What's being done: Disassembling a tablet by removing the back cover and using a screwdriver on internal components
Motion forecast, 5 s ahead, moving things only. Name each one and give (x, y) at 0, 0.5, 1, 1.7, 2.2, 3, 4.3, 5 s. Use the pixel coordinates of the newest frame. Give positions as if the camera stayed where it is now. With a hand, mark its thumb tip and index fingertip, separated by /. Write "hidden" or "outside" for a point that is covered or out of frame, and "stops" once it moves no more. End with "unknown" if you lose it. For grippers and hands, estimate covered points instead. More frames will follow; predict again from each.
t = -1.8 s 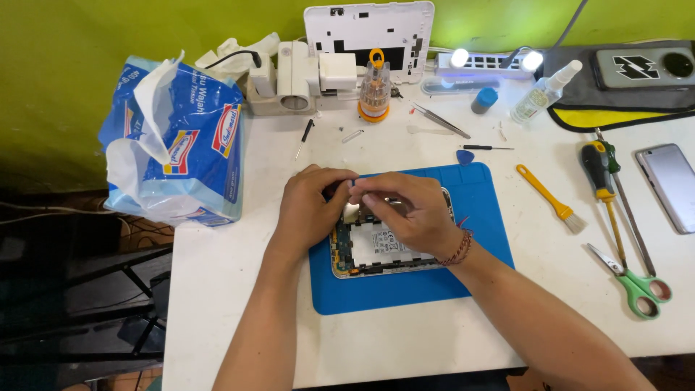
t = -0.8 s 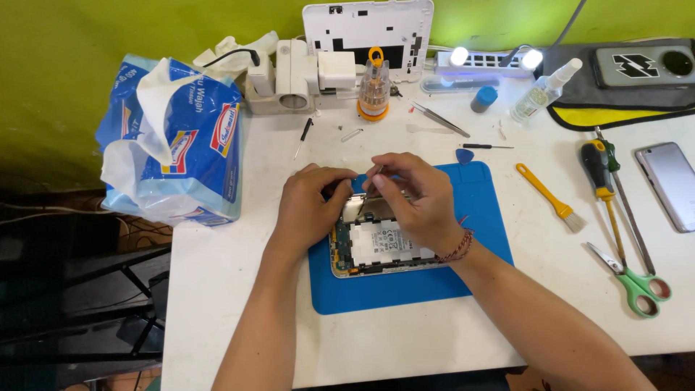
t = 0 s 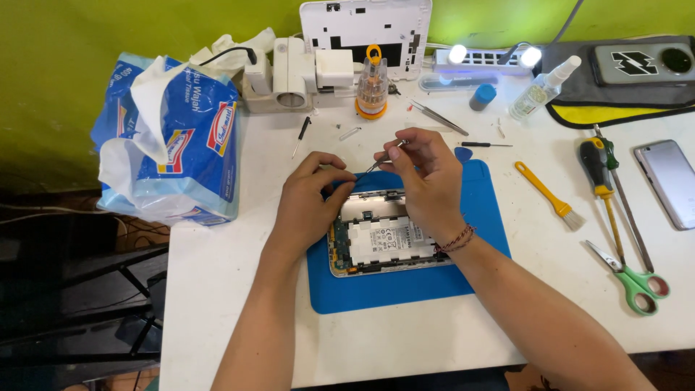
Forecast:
small silver precision screwdriver: (380, 162) (385, 159) (396, 168) (396, 173) (429, 149) (434, 175) (415, 187) (423, 182)
left hand: (348, 182)/(353, 177) (343, 179)/(351, 171) (353, 187)/(356, 186) (356, 186)/(355, 191) (358, 184)/(354, 192) (366, 194)/(355, 193) stops
right hand: (393, 147)/(398, 135) (400, 144)/(406, 131) (399, 147)/(404, 132) (400, 151)/(415, 143) (437, 123)/(450, 113) (439, 159)/(455, 154) (414, 176)/(412, 174) (425, 173)/(425, 158)

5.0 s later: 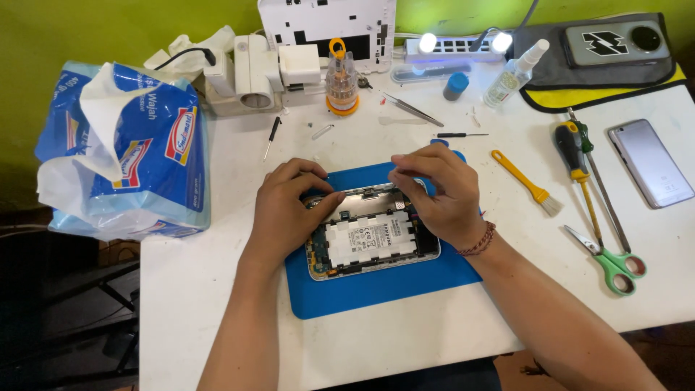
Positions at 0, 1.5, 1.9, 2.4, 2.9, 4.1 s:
right hand: (397, 169)/(395, 155) (400, 168)/(397, 154) (404, 167)/(397, 154) (409, 166)/(399, 152) (407, 166)/(402, 144) (408, 165)/(406, 144)

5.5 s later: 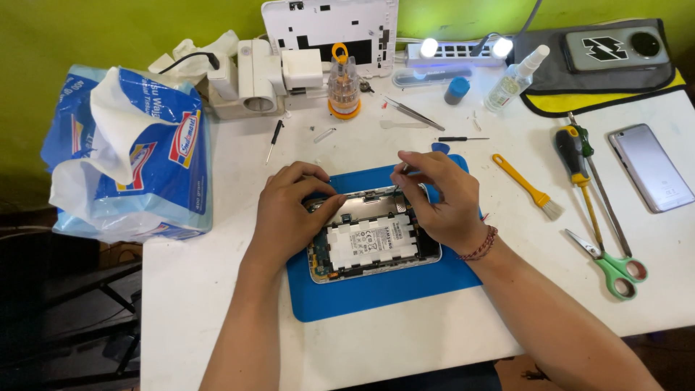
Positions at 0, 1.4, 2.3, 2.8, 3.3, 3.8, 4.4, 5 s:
small silver precision screwdriver: (401, 176) (401, 179) (399, 178) (376, 182) (376, 181) (394, 169) (410, 184) (402, 187)
left hand: (342, 196)/(334, 196) (341, 196)/(335, 196) (342, 196)/(334, 196) (344, 197)/(339, 171) (333, 188)/(335, 184) (315, 180)/(327, 169) (369, 212)/(355, 197) (396, 259)/(379, 197)
right hand: (402, 174)/(402, 151) (403, 172)/(405, 155) (408, 172)/(402, 149) (395, 179)/(409, 173) (391, 177)/(403, 175) (415, 160)/(424, 153) (421, 159)/(416, 148) (406, 170)/(401, 161)

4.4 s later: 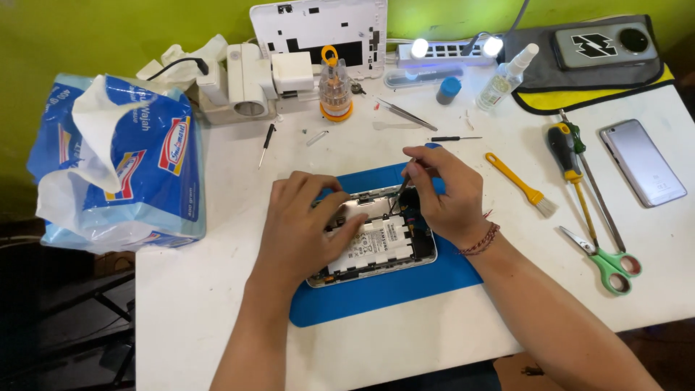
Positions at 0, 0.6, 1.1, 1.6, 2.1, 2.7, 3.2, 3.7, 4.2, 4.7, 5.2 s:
small silver precision screwdriver: (404, 186) (396, 189) (396, 190) (396, 192) (386, 199) (386, 203) (388, 201) (394, 197) (386, 201) (389, 198) (397, 189)
left hand: (364, 214)/(349, 200) (391, 261)/(373, 199) (390, 261)/(374, 197) (390, 261)/(374, 198) (389, 259)/(371, 200) (390, 259)/(373, 199) (391, 260)/(373, 199) (391, 259)/(374, 200) (384, 254)/(373, 198) (380, 241)/(374, 198) (367, 222)/(372, 202)
right hand: (415, 160)/(409, 149) (399, 172)/(394, 163) (404, 171)/(398, 165) (403, 171)/(397, 165) (385, 192)/(391, 184) (397, 191)/(388, 193) (391, 194)/(388, 184) (400, 190)/(392, 170) (390, 194)/(386, 184) (397, 188)/(387, 169) (405, 184)/(404, 166)

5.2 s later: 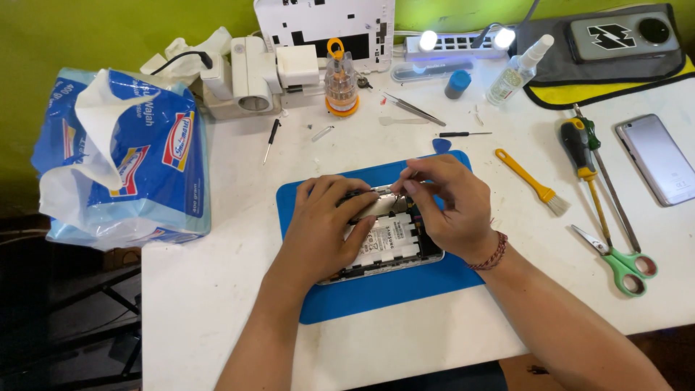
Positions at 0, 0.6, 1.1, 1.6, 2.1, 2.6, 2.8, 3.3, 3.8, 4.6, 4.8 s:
small silver precision screwdriver: (403, 186) (391, 184) (411, 166) (432, 160) (424, 174) (435, 167) (440, 166) (440, 164) (433, 171) (335, 183) (314, 173)
left hand: (371, 219)/(378, 198) (359, 199)/(359, 198) (326, 182)/(329, 179) (330, 179)/(327, 173) (410, 262)/(395, 197) (402, 270)/(391, 184) (403, 269)/(391, 184) (380, 234)/(356, 168) (299, 186)/(304, 193) (283, 179)/(300, 191) (284, 181)/(297, 183)
right hand: (412, 181)/(411, 162) (413, 175)/(424, 163) (428, 157)/(440, 144) (436, 148)/(452, 126) (421, 164)/(437, 151) (436, 156)/(453, 147) (442, 149)/(459, 141) (442, 149)/(461, 136) (435, 154)/(453, 149) (341, 168)/(339, 164) (316, 158)/(314, 159)

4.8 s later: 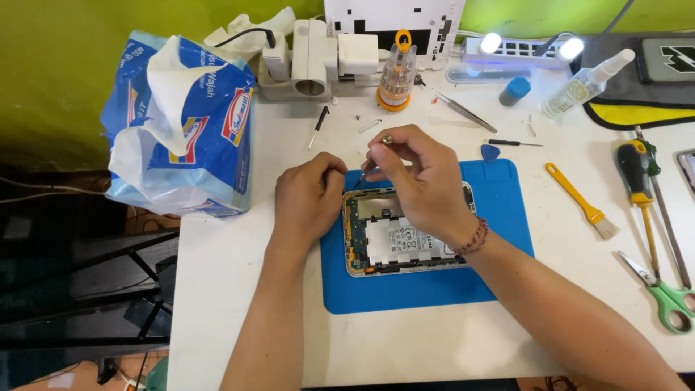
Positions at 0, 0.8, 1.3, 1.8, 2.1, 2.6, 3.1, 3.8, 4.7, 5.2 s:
small silver precision screwdriver: (370, 163) (365, 174) (357, 181) (352, 182) (355, 182) stops
left hand: (332, 168)/(344, 171) (335, 174)/(343, 171) (337, 174)/(343, 171) (337, 175)/(344, 170) (340, 187)/(346, 178) (341, 187)/(347, 180) (343, 195)/(345, 190) stops
right hand: (376, 148)/(371, 149) (368, 164)/(364, 164) (354, 180)/(359, 176) (354, 181)/(346, 171) (361, 173)/(353, 164) (358, 175)/(345, 165) (362, 175)/(354, 163) (360, 172)/(351, 158) stops

